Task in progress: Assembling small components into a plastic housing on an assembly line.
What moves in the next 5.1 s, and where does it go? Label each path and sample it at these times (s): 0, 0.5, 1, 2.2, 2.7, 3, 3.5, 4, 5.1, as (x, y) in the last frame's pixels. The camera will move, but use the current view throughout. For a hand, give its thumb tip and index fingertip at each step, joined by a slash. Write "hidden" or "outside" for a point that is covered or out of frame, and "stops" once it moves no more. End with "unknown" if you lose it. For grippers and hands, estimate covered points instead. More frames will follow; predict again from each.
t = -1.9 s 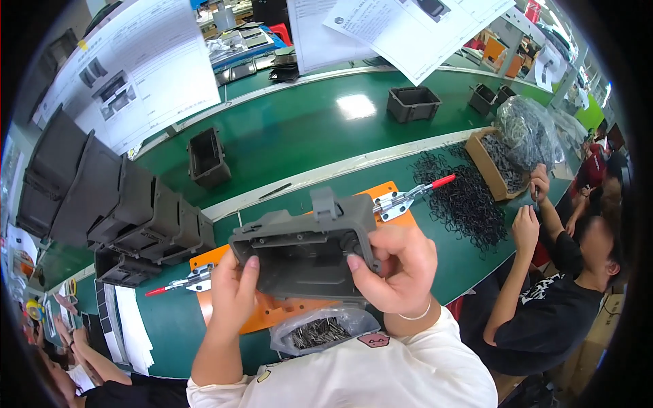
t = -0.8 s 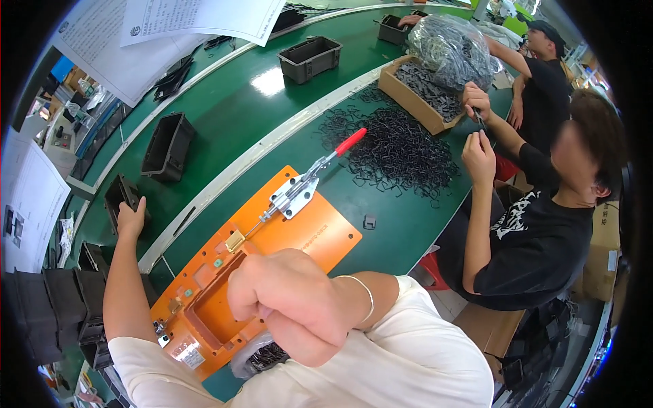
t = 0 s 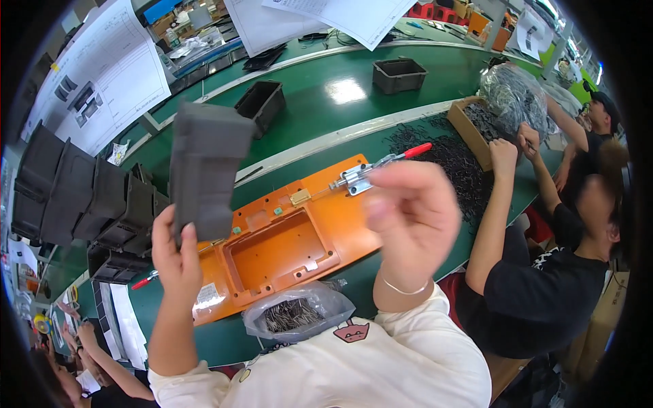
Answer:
dark gray plastic housing: (207, 168) (207, 238) (227, 270) (269, 253) (270, 253) (262, 256) (262, 244) (264, 248) hidden
orange assembly jig: (281, 243) (281, 243) (281, 243) (281, 243) (281, 243) (281, 243) (281, 243) (281, 243) (275, 208)
red-handled toggle clamp: (375, 167) (375, 167) (375, 167) (375, 167) (375, 167) (375, 167) (375, 167) (375, 167) (371, 153)
left hand: (188, 226)/(180, 206) (250, 357)/(184, 255) (222, 322)/(220, 299) (310, 285)/(295, 266) (310, 290)/(296, 263) (300, 287)/(288, 270) (288, 284)/(277, 275) (287, 292)/(275, 278) (293, 240)/(282, 226)
right hand: (356, 216)/(373, 175) (262, 305)/(229, 205) (281, 288)/(238, 217) (303, 248)/(283, 207) (301, 258)/(283, 213) (297, 280)/(274, 230) (313, 304)/(280, 257) (307, 286)/(288, 233) (378, 262)/(383, 251)

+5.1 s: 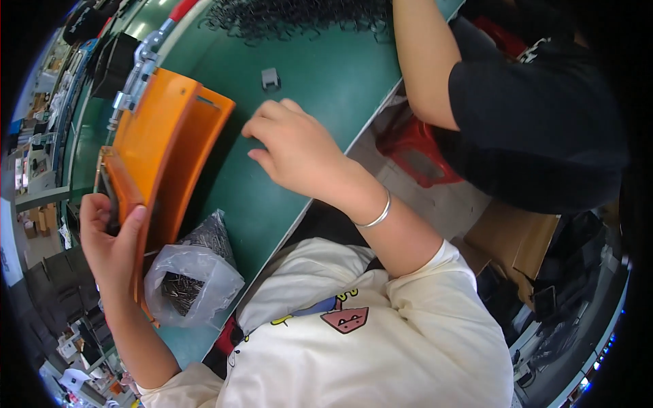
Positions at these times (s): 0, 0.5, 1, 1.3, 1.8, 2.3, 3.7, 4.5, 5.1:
dark gray plastic housing: hidden hidden hidden (110, 182) (150, 195) (133, 230) stops
orange assembly jig: (153, 173) (100, 174) (108, 186) (169, 162) (178, 202) (188, 201) stops
clear plastic bag of metal pins: (191, 280) (191, 280) (191, 280) (175, 291) (239, 251) (204, 275) (205, 291) (207, 282) (207, 282)
small gray plastic latch: (270, 79) (270, 79) (270, 79) (270, 79) (270, 79) (270, 79) (270, 79) (284, 66) (137, 212)
red-handled toggle clamp: hidden hidden hidden (100, 307) (120, 299) stops
red-handled toggle clamp: (146, 56) hidden hidden hidden (165, 61) (161, 54) stops
left hand: (137, 209)/(114, 207) (87, 202)/(79, 195) (86, 214)/(71, 199) (129, 194)/(100, 195) (196, 190)/(168, 179) (193, 292)/(180, 285) (179, 296)/(188, 306) (142, 315)/(149, 312) (171, 282)/(135, 250)
right hand: (258, 156)/(253, 139) (262, 177)/(260, 156) (219, 265)/(222, 226) (202, 279)/(195, 263) (245, 225)/(244, 216) (215, 252)/(207, 231) (171, 274)/(178, 258) (278, 74)/(289, 60) (127, 228)/(128, 211)

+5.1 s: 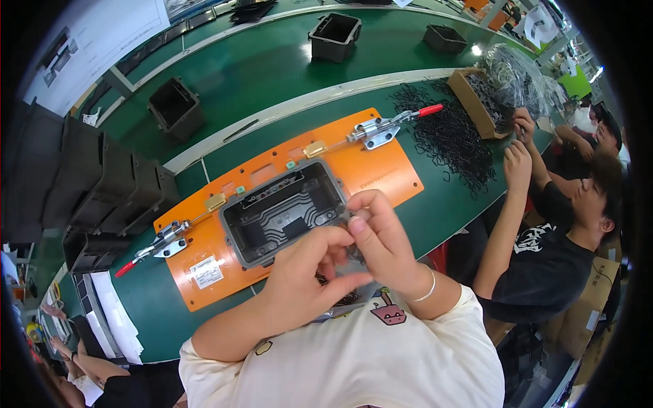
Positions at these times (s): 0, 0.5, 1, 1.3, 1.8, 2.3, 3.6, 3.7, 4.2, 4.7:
small gray plastic latch: (354, 216) (387, 180) (451, 191) (431, 222) (441, 203) (452, 171) (301, 156) stops
small gray plastic latch: hidden (314, 238) (317, 248) (313, 258) (314, 260) (319, 252) (241, 218) (242, 218) (208, 190) (228, 189)
left hand: (361, 278)/(348, 242) (296, 255)/(295, 227) (296, 266)/(298, 241) (292, 272)/(288, 246) (294, 273)/(291, 249) (303, 271)/(300, 253) (247, 228)/(241, 216) (246, 228)/(242, 217) (218, 198)/(214, 183) (233, 196)/(230, 191)
right hand: (350, 223)/(346, 209) (390, 184)/(380, 177) (462, 190)/(445, 193) (425, 239)/(431, 219) (432, 205)/(442, 201) (452, 175)/(452, 169) (303, 158)/(293, 151) (303, 162)/(294, 154) (308, 255)/(300, 216) (306, 254)/(320, 237)

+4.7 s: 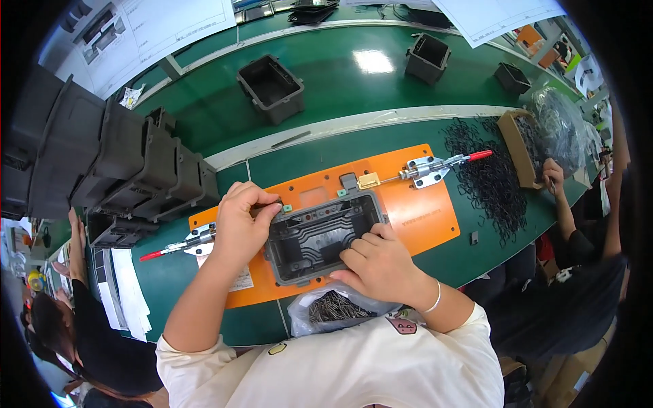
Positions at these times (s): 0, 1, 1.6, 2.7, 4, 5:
dark gray plastic housing: (270, 89) (270, 89) (365, 99) (325, 134) stops
left hand: (275, 208)/(272, 203) (273, 197)/(281, 173) (321, 128)/(323, 114) (325, 328)/(325, 321) (265, 225)/(267, 216) (263, 217)/(261, 212)
right hand: (337, 277)/(354, 264) (331, 279)/(348, 266) (330, 279)/(348, 267) (359, 321)/(351, 315) (325, 204)/(317, 188) (284, 203)/(283, 189)

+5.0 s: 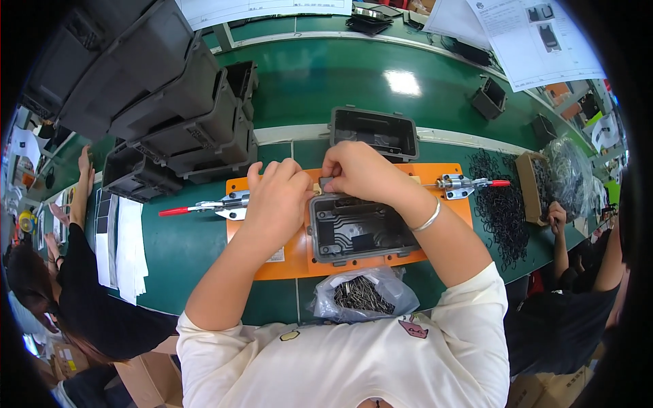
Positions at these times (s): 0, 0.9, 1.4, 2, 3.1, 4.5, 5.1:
dark gray plastic housing: (362, 225) (362, 225) (362, 225) (362, 225) (383, 224) (394, 226) (411, 70)
small gray plastic latch: (326, 185) (328, 185) (328, 184) (325, 183) hidden (326, 171) hidden
red-handled toggle clamp: (207, 207) (216, 206) (222, 206) (218, 205) (212, 223) stops
left hand: (306, 195)/(306, 189) (146, 203)/(153, 199) (293, 178)/(281, 187) (168, 199)/(154, 199) (371, 206)/(358, 183) (328, 213)/(329, 211) (368, 70)/(363, 78)
right hand: (328, 186)/(330, 173) (329, 191)/(333, 176) (328, 189)/(334, 178) (497, 176)/(502, 178) (499, 137)/(507, 132) (427, 254)/(468, 266) (503, 239)/(509, 235)

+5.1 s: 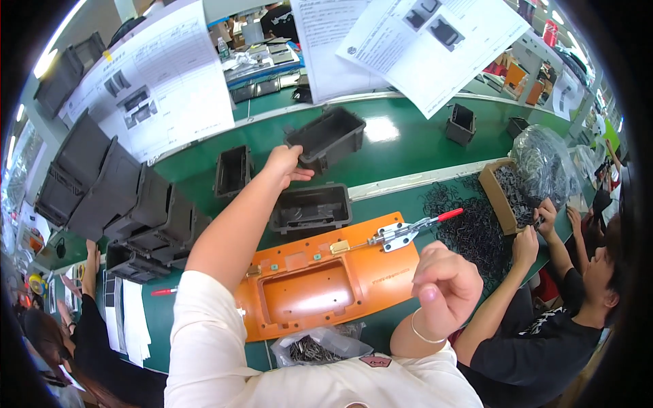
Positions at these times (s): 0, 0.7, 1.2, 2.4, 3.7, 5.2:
dark gray plastic housing: (326, 139) (335, 151) stops
dark gray plastic housing: (234, 171) (247, 145) (274, 320) (309, 289) stops
small gray plastic latch: (451, 295) (451, 295) (451, 295) (415, 292) (336, 239) (331, 244)
left hand: (302, 145)/(302, 153) (248, 170)/(244, 152) (224, 275)/(224, 246) (280, 316)/(275, 305) (317, 323)/(305, 291) (242, 366)/(242, 362)
right hand: (414, 287)/(419, 281) (420, 268)/(424, 267) (324, 321)/(335, 298) (407, 303)/(407, 285) (334, 237)/(334, 231) (390, 324)/(392, 321)

